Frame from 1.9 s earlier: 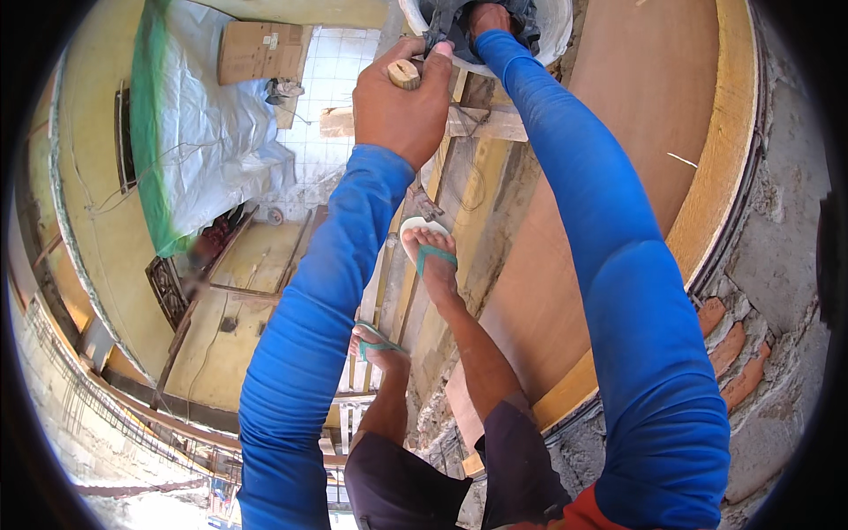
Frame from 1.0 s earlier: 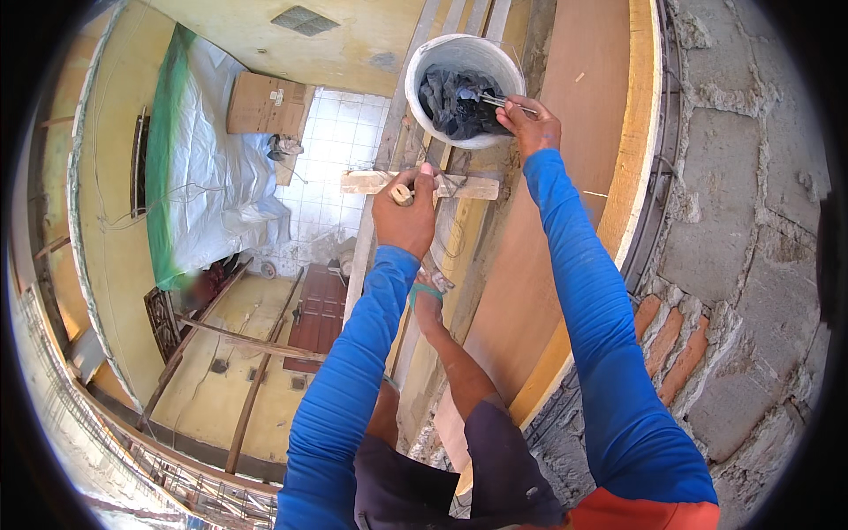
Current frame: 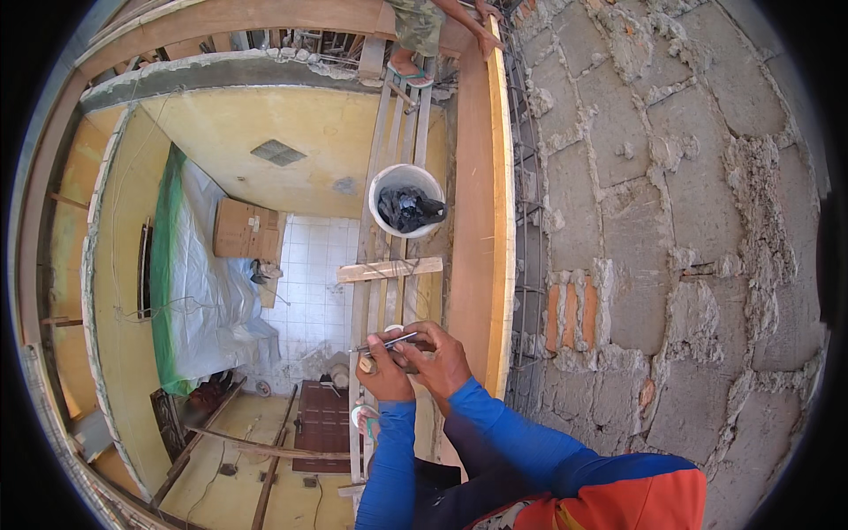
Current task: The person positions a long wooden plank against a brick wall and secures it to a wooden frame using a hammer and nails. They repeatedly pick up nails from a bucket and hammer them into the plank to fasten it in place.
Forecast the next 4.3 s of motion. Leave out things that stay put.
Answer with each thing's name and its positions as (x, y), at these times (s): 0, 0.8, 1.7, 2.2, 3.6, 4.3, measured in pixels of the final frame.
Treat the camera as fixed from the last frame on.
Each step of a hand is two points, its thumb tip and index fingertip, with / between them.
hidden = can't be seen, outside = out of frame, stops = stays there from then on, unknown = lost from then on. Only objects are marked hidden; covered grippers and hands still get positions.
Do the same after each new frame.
claw hammer with wooden handle: (368, 363) (431, 437) (580, 413) (582, 414) (587, 407) (587, 405)
bunch of metal nails: (387, 342) (409, 438) (476, 391) (477, 398) (496, 391) (495, 390)
long plywood plank with yellow timber edge: (480, 212) (480, 212) (481, 290) (477, 347) (488, 377) (482, 379)
left hand: (372, 336)/(389, 336) (422, 444)/(424, 433) (498, 400)/(469, 397) (500, 404)/(479, 406) (518, 403)/(496, 404) (516, 403)/(495, 404)
right hand: (408, 340)/(413, 331) (430, 404)/(416, 411) (574, 428)/(575, 423) (574, 429)/(573, 423) (574, 422)/(580, 416) (575, 422)/(579, 418)

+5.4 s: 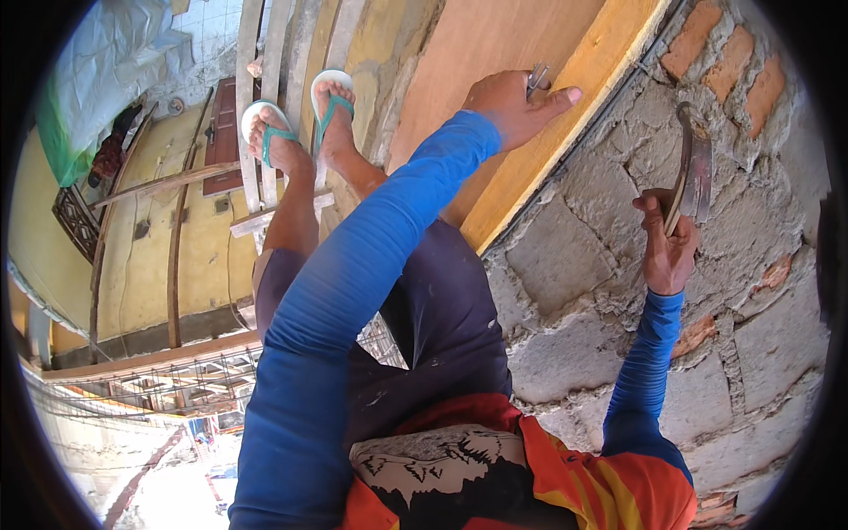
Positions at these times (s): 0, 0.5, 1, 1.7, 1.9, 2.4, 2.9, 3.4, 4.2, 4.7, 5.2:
claw hammer with wooden handle: (685, 188) (497, 123) (451, 99) (405, 82) (406, 79) (411, 90) (401, 126) (378, 120) (457, 79) (645, 167) (627, 187)
bunch of metal nails: (537, 79) (474, 105) (419, 132) (413, 125) (398, 131) (406, 133) (412, 133) (411, 130) (456, 180) hidden hidden
long plywood plank with yellow timber edge: (537, 40) outside stops
left hand: (573, 103)/(531, 103) (468, 148)/(487, 153) (415, 124)/(441, 135) (416, 121)/(412, 115) (408, 124)/(409, 126) (409, 124)/(411, 129) (411, 128)/(410, 131) (414, 127)/(413, 129) (470, 173)/(461, 187) (502, 237)/(470, 206) (490, 244)/(467, 204)
right hand: (648, 200)/(646, 192) (477, 159)/(477, 141) (434, 131)/(431, 116) (411, 103)/(413, 89) (413, 95)/(415, 85) (427, 126)/(426, 104) (437, 144)/(425, 118) (414, 144)/(406, 120) (476, 135)/(483, 104) (616, 220)/(634, 195) (606, 237)/(620, 216)

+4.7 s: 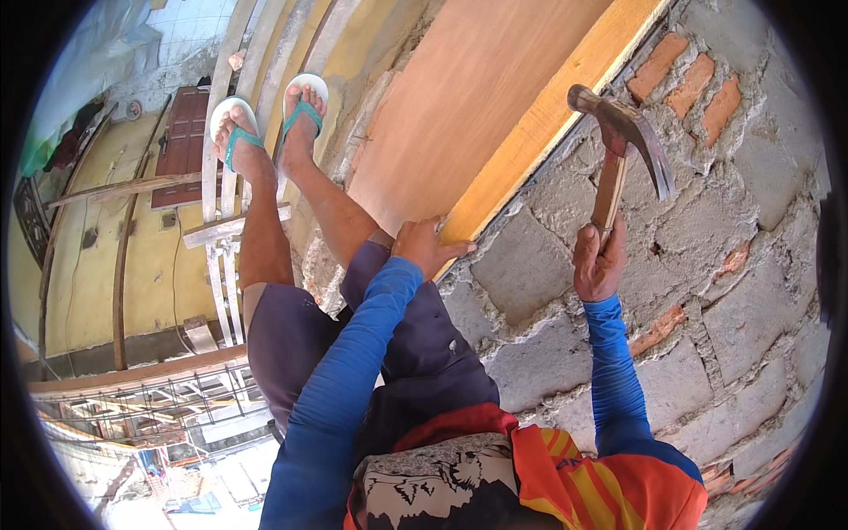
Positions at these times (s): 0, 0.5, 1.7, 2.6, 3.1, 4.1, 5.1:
claw hammer with wooden handle: (613, 175) (595, 194) (366, 147) (373, 150) (377, 134) (329, 97) (364, 142)
left hand: (473, 246)/(438, 218) (459, 254)/(435, 216) (461, 263)/(446, 223) (463, 262)/(449, 225) (464, 262)/(451, 226) (462, 259)/(449, 225) (456, 251)/(441, 215)
right hand: (588, 223)/(603, 201) (577, 241)/(588, 222) (395, 164)/(399, 149) (402, 170)/(409, 158) (402, 153)/(417, 143) (374, 136)/(387, 120) (382, 139)/(392, 125)

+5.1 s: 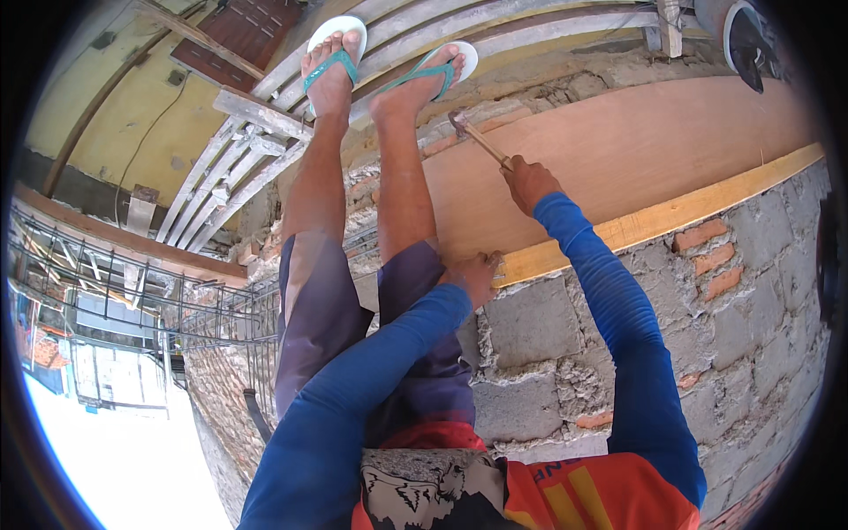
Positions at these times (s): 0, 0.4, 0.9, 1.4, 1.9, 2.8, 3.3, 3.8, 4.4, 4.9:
claw hammer with wooden handle: (482, 142) (480, 134) (537, 133) (552, 143) (585, 140) (654, 210) (633, 199) (623, 264) (585, 297) (576, 286)
bunch of metal nails: (498, 269) (495, 267) (491, 260) (510, 192) (518, 182) (538, 207) (510, 220) hidden hidden (568, 71)
left hand: (493, 280)/(495, 243) (496, 286)/(496, 249) (500, 287)/(490, 252) (520, 194)/(512, 191) (537, 179)/(534, 187) (551, 207)/(545, 219) (520, 216)/(517, 229) (471, 181)/(466, 182) (490, 175)/(483, 174) (592, 67)/(567, 66)
right hand: (502, 152)/(516, 147) (505, 169)/(519, 167) (535, 177)/(541, 176) (531, 196)/(532, 195) (550, 174)/(552, 175) (628, 236)/(638, 235) (606, 224)/(619, 220) (565, 303)/(579, 296) (541, 326)/(560, 322) (538, 321)/(551, 318)

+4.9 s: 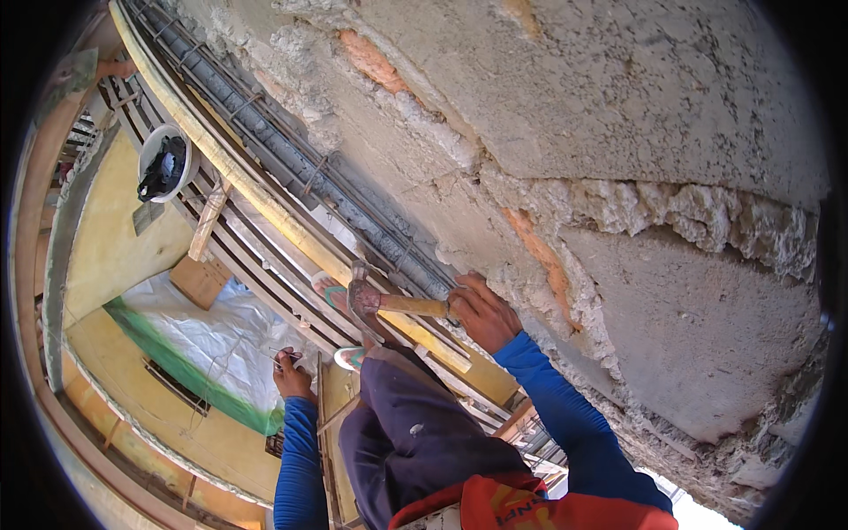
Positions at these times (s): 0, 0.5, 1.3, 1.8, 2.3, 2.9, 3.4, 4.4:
claw hammer with wooden handle: (400, 305) (419, 314) (458, 282) (480, 249) (191, 157) (226, 182) (207, 190) (208, 199)
bunch of metal nails: (290, 356) (281, 330) (274, 324) (265, 282) (266, 183) (266, 165) (267, 164) (315, 191)
left hand: (282, 351)/(290, 349) (274, 329)/(285, 330) (272, 315)/(284, 312) (258, 273)/(268, 266) (259, 182)/(265, 175) (261, 168)/(266, 165) (266, 166)/(266, 162) (315, 197)/(325, 190)
right hand: (462, 314)/(457, 303) (466, 318)/(460, 308) (491, 308)/(486, 294) (499, 284)/(506, 271) (210, 175)/(218, 164) (231, 172)/(224, 167) (217, 183)/(210, 176) (222, 194)/(220, 182)

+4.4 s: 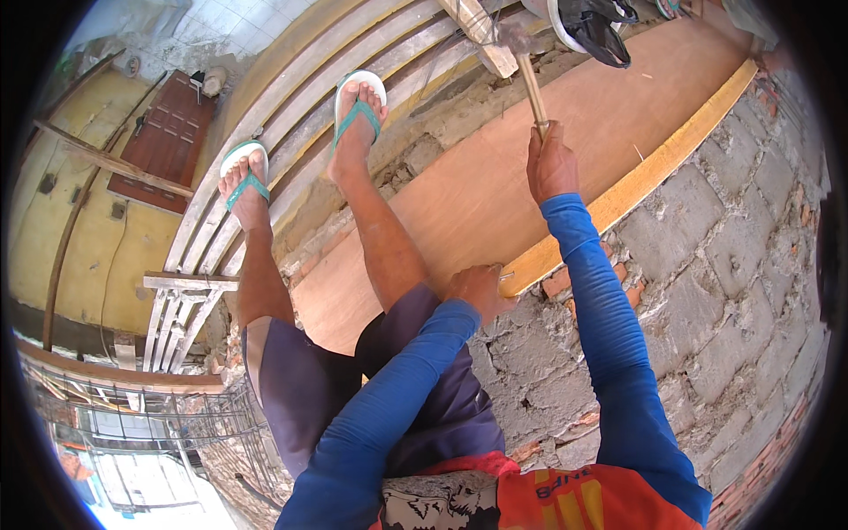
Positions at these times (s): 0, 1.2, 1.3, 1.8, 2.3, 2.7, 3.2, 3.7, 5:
claw hammer with wooden handle: (530, 82) (542, 61) (605, 17) (606, 12) (594, 24) (622, 132) (575, 288) (546, 322) (518, 312)
bunch of metal nails: (505, 276) (509, 272) (508, 273) (508, 273) (509, 275) (494, 272) (478, 260) (460, 247) (594, 151)
left hand: (515, 304)/(497, 274) (514, 300)/(497, 277) (514, 301)/(496, 279) (513, 299)/(496, 276) (515, 300)/(498, 274) (508, 300)/(486, 264) (496, 295)/(468, 246) (479, 265)/(458, 229) (603, 164)/(577, 151)
right hand: (537, 132)/(549, 133) (538, 104)/(551, 109) (550, 74)/(566, 77) (561, 34)/(572, 42) (567, 48)/(582, 52) (588, 183)/(593, 184) (562, 324)/(566, 322) (533, 353)/(542, 349) (516, 350)/(528, 334)

